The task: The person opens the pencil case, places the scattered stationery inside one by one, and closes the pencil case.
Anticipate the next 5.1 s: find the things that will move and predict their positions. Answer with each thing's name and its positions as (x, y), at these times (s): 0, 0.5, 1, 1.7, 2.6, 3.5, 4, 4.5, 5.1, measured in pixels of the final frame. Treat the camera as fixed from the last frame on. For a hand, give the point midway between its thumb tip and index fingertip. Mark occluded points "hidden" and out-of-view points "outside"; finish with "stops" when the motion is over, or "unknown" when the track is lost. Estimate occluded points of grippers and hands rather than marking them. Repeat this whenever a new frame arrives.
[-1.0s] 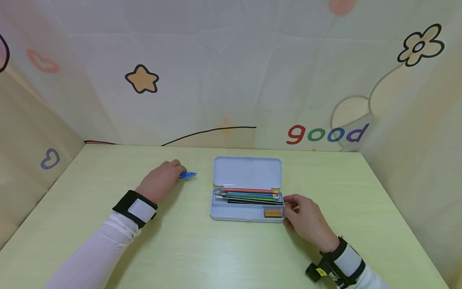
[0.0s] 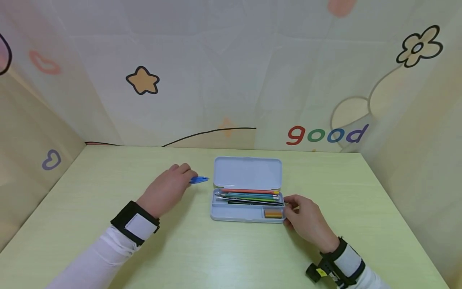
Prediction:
blue drawing compass: (198, 180) (206, 184) (216, 192) (228, 203) (230, 213) (240, 214) (246, 213) (250, 214) (250, 213)
left hand: (198, 180) (205, 184) (214, 190) (224, 198) (226, 208) (238, 208) (242, 209) (246, 211) (246, 211)

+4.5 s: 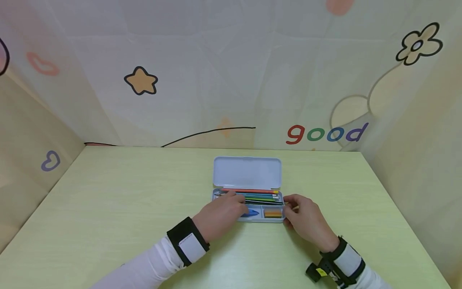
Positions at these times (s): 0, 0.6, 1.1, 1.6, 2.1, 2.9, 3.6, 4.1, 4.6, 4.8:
left hand: (245, 210) (245, 211) (245, 210) (245, 210) (245, 211) (239, 198) (219, 175) (212, 161) (213, 157) (215, 157)
right hand: (282, 200) (282, 201) (282, 200) (282, 200) (282, 200) (284, 199) (289, 180) (285, 163) (283, 160) (282, 160)

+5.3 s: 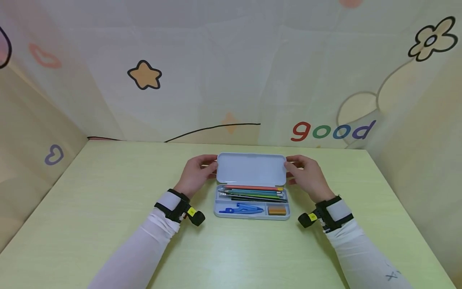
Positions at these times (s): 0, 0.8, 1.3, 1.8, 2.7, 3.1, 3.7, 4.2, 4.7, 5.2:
light blue pencil case: (252, 187) (252, 187) (252, 188) (252, 190) (253, 197) (253, 200) stops
left hand: (222, 159) (222, 161) (221, 162) (223, 162) (223, 173) (223, 180) (224, 189) (224, 191) (222, 193) (223, 197)
right hand: (285, 161) (286, 161) (287, 162) (288, 164) (290, 175) (290, 181) (290, 189) (290, 192) (288, 198) (287, 202)

